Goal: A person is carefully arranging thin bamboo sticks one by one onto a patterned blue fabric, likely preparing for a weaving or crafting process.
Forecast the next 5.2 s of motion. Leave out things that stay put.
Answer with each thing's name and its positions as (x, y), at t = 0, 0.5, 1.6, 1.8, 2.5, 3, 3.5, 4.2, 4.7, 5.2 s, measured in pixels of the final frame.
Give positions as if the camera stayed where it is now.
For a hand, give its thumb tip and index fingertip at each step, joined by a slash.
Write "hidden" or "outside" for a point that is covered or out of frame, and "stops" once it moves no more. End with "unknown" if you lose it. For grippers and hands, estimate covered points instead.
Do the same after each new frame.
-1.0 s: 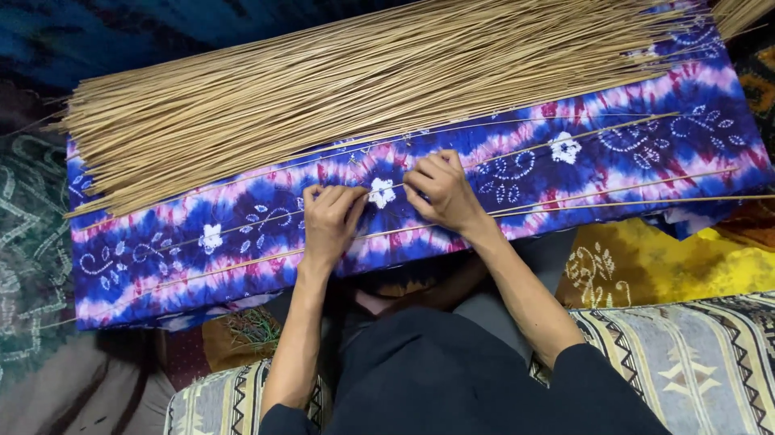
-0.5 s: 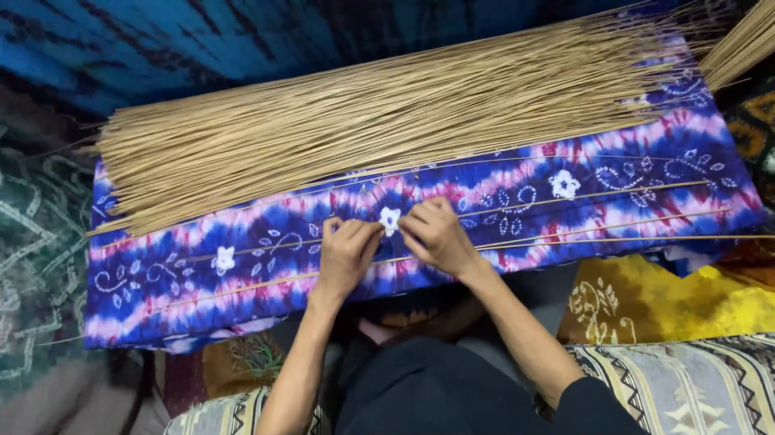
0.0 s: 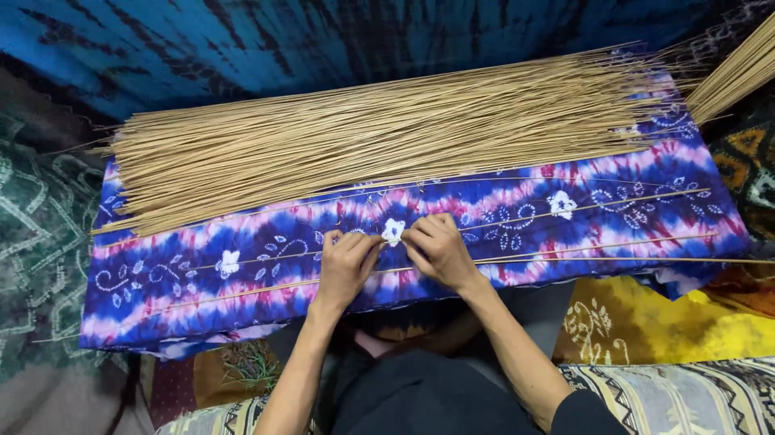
thin bamboo stick: (418, 236) (436, 236) (464, 230) (465, 231) (469, 232) (466, 233) (469, 236) (468, 237) (442, 245) (411, 252)
left hand: (383, 244)/(385, 242) (385, 243)/(387, 242) (377, 241)/(377, 241) (376, 242)/(376, 242) (270, 246)/(269, 250) (336, 243)/(334, 236) (373, 251)/(377, 248) (358, 254)/(360, 250) (364, 258)/(367, 254) (367, 259)/(367, 256)

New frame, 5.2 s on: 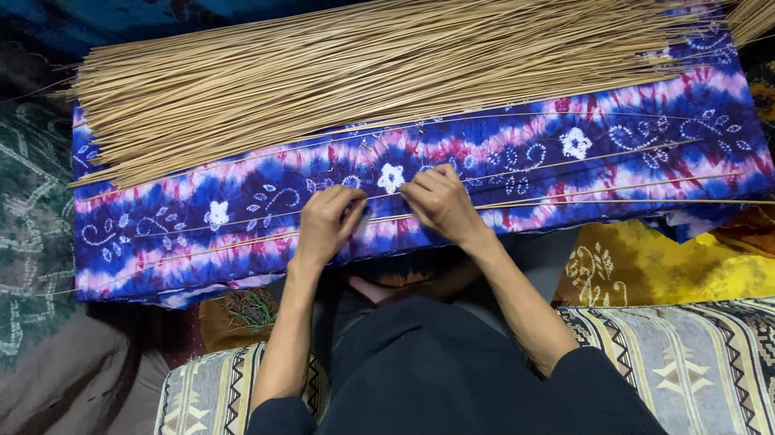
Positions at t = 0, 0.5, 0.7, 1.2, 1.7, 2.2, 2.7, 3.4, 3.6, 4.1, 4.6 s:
thin bamboo stick: (412, 192) (380, 194) (337, 202) (306, 216) (274, 210) (229, 228) (221, 233) (264, 212) (283, 209) (356, 194) (416, 191)
left hand: (365, 202)/(365, 199) (365, 201)/(365, 197) (376, 198)/(380, 195) (379, 203)/(383, 201) (385, 196)/(391, 192) (397, 195)/(401, 191) (375, 191)/(379, 190) (379, 191)/(382, 189) (390, 191)/(394, 189) (383, 193)/(388, 190) (387, 196)/(392, 195)
right hand: (405, 192)/(405, 192) (419, 189)/(420, 190) (406, 192)/(407, 193) (403, 198)/(405, 198) (410, 190)/(414, 192) (412, 190)/(418, 193) (484, 156)/(483, 158) (430, 182)/(428, 180) (416, 190)/(412, 187) (425, 186)/(422, 184) (429, 191)/(429, 190)

